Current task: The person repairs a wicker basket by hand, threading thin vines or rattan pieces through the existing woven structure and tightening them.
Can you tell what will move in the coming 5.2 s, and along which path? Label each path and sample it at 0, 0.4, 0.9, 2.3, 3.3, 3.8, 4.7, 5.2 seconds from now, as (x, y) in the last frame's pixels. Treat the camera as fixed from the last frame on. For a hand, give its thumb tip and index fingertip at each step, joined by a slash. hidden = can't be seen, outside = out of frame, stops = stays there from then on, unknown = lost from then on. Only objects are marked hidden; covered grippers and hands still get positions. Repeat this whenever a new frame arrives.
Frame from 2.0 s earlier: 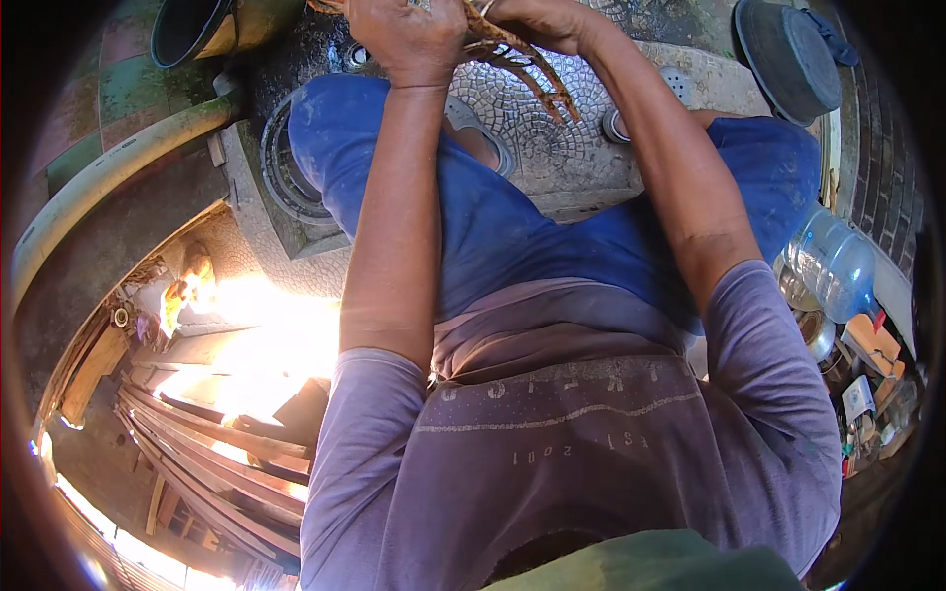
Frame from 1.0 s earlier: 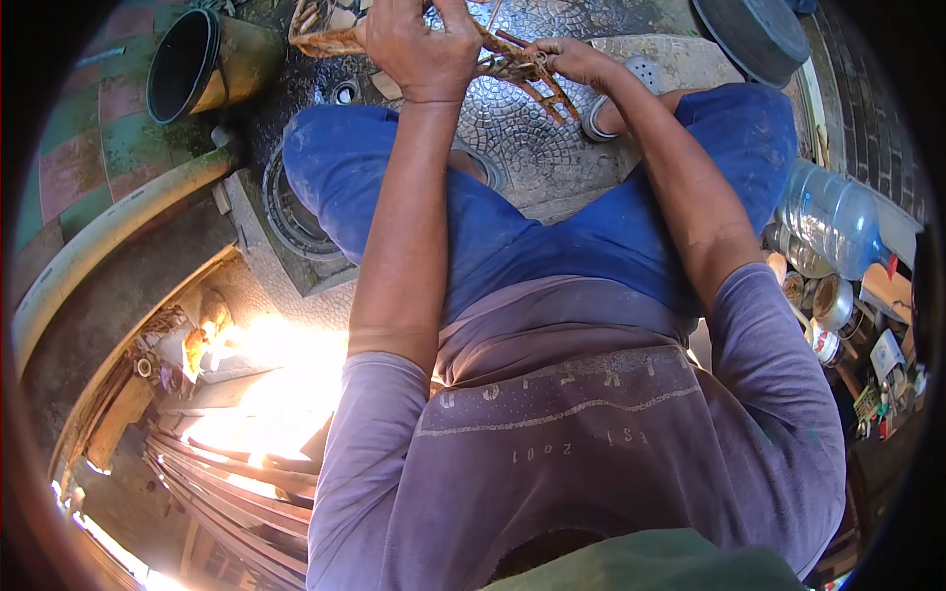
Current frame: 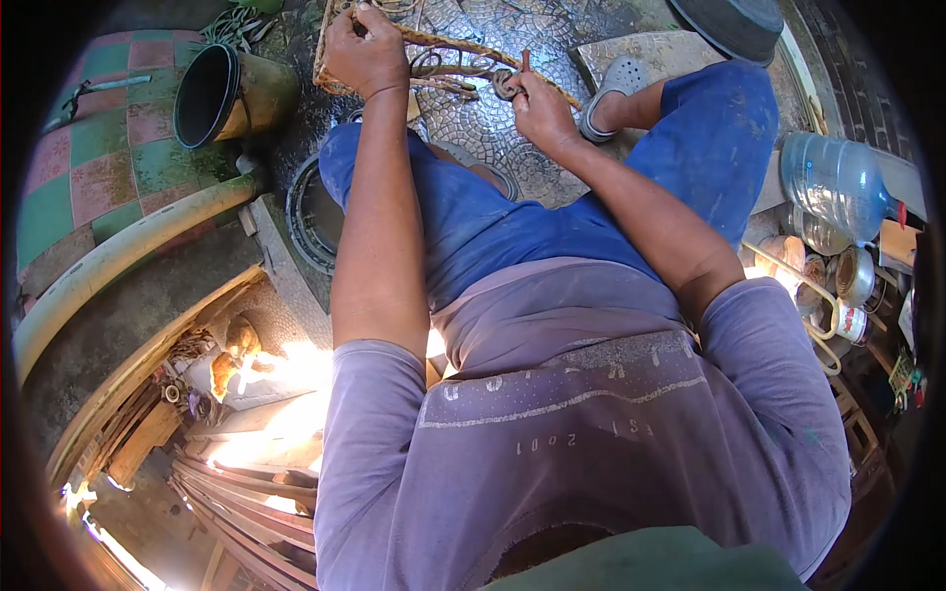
small knife with reddish handle: (526, 65) (499, 53) (523, 60) (482, 50) (498, 49) (483, 21) hidden hidden
crumpled grey-brown rag: (507, 84) (480, 75) (505, 87) (457, 76) (490, 75) (492, 40) (437, 43) (434, 53)
left hand: (365, 5)/(358, 10) (374, 2)/(374, 9) outside/(387, 14) (388, 5)/(392, 15) (374, 11)/(385, 16) (393, 16)/(397, 23) (392, 14)/(400, 16) (384, 15)/(393, 16)
right hand: (515, 93)/(511, 81) (486, 88)/(479, 67) (514, 95)/(500, 78) (473, 96)/(458, 70) (510, 82)/(491, 66) (507, 28)/(491, 28) (447, 48)/(439, 53) (456, 57)/(445, 61)

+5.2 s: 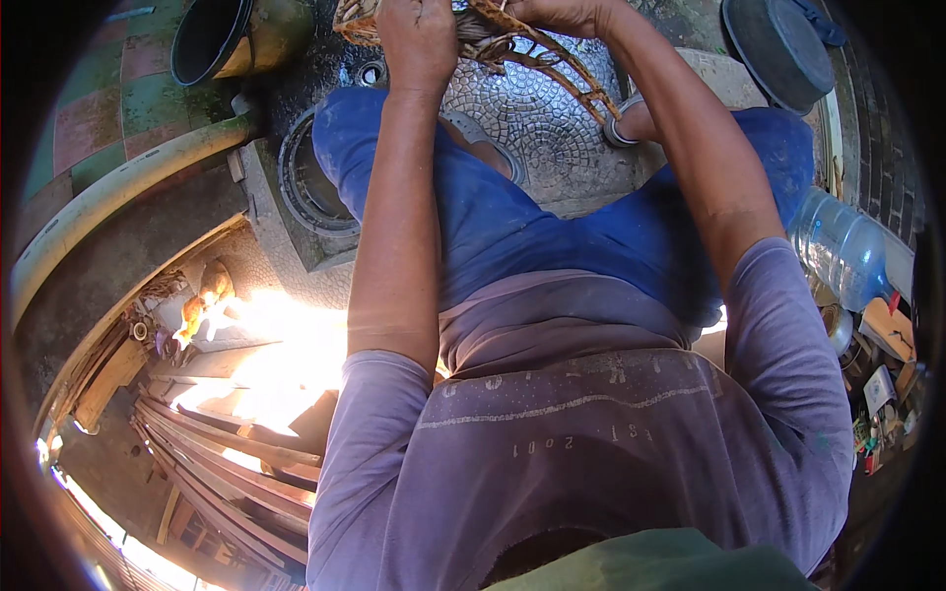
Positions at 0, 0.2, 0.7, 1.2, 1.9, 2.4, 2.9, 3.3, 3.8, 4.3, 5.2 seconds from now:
small knife with reddish handle: hidden hidden hidden hidden hidden hidden (585, 96) (579, 105) (572, 115) (573, 120) (619, 72)
crumpled grey-brown rag: (476, 25) (487, 29) (539, 39) (560, 51) (520, 39) (599, 62) (548, 106) (598, 93) (584, 102) (574, 110) (605, 92)
right hand: (500, 34)/(486, 36) (510, 40)/(489, 39) (551, 50)/(529, 43) (563, 58)/(549, 55) (535, 42)/(519, 38) (613, 66)/(606, 53) (562, 104)/(554, 94) (611, 103)/(611, 96) (583, 108)/(578, 104) (576, 112)/(572, 111) (610, 92)/(611, 85)

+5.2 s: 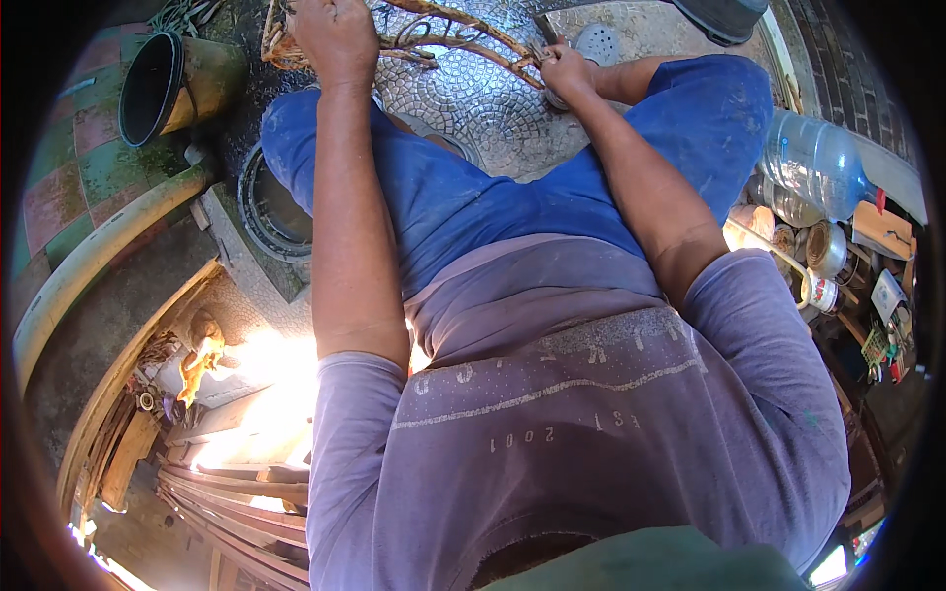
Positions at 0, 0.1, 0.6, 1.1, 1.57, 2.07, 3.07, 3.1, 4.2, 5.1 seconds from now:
wicker basket with curved rattan frame: (390, 25) (401, 24) (403, 26) (334, 2) (349, 3) (400, 9) (405, 14) (406, 13) (415, 12) (427, 10)
small knife with reddish handle: (548, 35) (547, 58) (502, 87) outside outside (548, 60) (546, 52) (551, 59) (557, 78) (545, 74)
crumpled grey-brown rag: (538, 58) (544, 62) (507, 74) outside outside outside outside outside outside outside
right hand: (543, 56)/(543, 50) (547, 61)/(547, 61) (511, 80)/(504, 72) (461, 15)/outside outside (540, 76)/(549, 52) (522, 87)/(547, 61) (530, 87)/(553, 63) (518, 91)/(560, 81) (515, 74)/(511, 75)

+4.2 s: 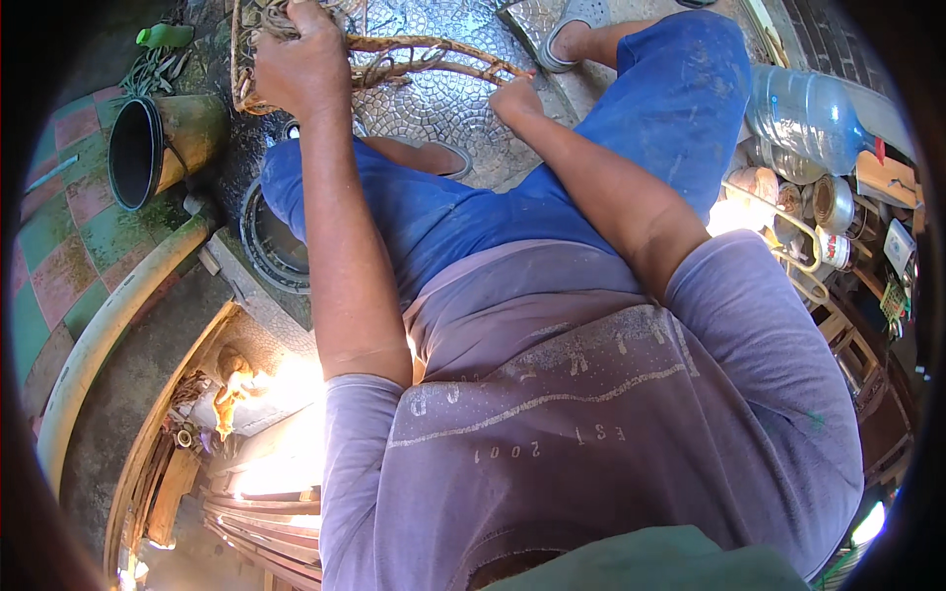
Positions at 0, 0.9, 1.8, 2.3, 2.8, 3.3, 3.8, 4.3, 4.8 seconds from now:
small knife with reddish handle: (525, 75) (513, 72) (492, 77) (505, 75) (523, 94) (516, 82) (498, 79) (497, 74) (522, 64)
left hand: (292, 10)/(286, 28) outside/(315, 23) (299, 8)/(301, 32) outside/(308, 25) (294, 8)/(289, 32) (288, 4)/(288, 29) (307, 2)/(296, 25) (307, 1)/(301, 24) (292, 9)/(293, 30)
right hand: (489, 97)/(529, 77) (483, 79)/(479, 80) (498, 80)/(492, 73) (529, 76)/(511, 72) (522, 93)/(517, 89) (514, 73)/(505, 70) (510, 70)/(496, 68) (518, 72)/(509, 66) (533, 63)/(522, 60)

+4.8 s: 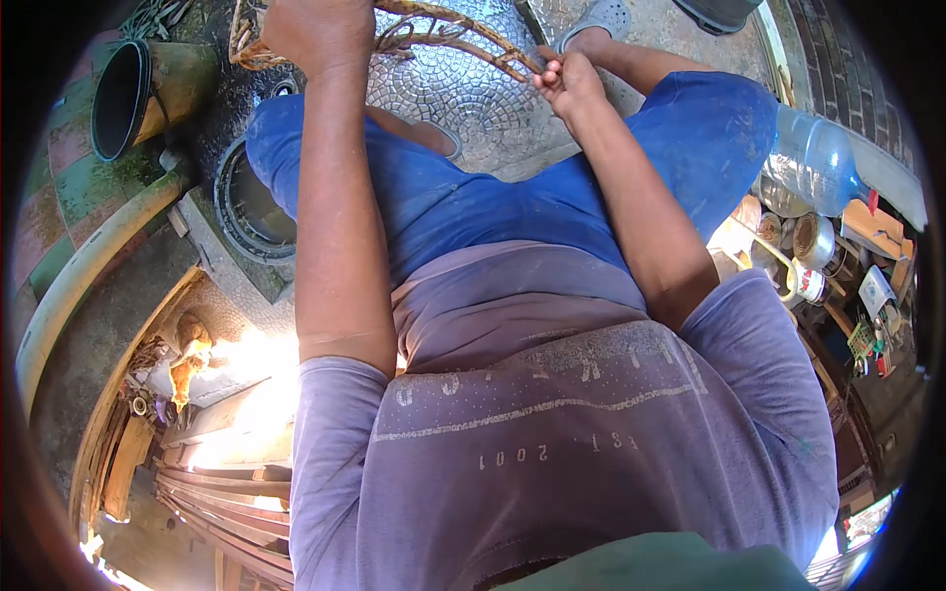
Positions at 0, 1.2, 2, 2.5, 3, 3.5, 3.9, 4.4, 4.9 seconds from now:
small knife with reddish handle: (541, 56) (520, 44) (519, 61) hidden hidden hidden (517, 94) (510, 72) (510, 66)
right hand: (552, 58)/(541, 52) (505, 69)/(526, 50) (516, 77)/(536, 58) (512, 78)/(507, 58) (517, 71)/(508, 55) (505, 72)/(503, 53) (514, 87)/(508, 80) (504, 83)/(504, 70) (503, 84)/(505, 67)

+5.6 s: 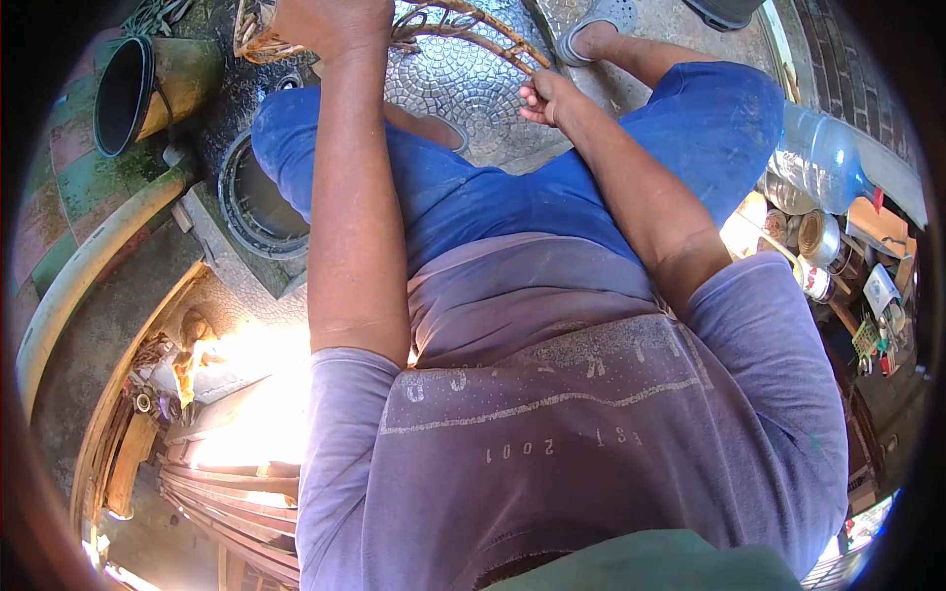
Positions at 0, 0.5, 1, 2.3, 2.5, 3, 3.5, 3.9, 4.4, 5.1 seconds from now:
wicker basket with curved rattan frame: (396, 16) (426, 8) (413, 12) (417, 15) (402, 12) (402, 15) (388, 11) (387, 9) (380, 12) (388, 6)
small knife with reddish handle: (532, 84) (514, 56) (524, 77) hidden hidden hidden hidden hidden (538, 74) (529, 30)
right hand: (531, 78)/(524, 80) (526, 50)/(520, 44) (529, 75)/(517, 73) (504, 76)/(536, 59) (508, 75)/(537, 52) (504, 79)/(529, 58) (508, 80)/(523, 58) (536, 94)/(545, 77) (535, 77)/(529, 68) (515, 65)/(534, 29)

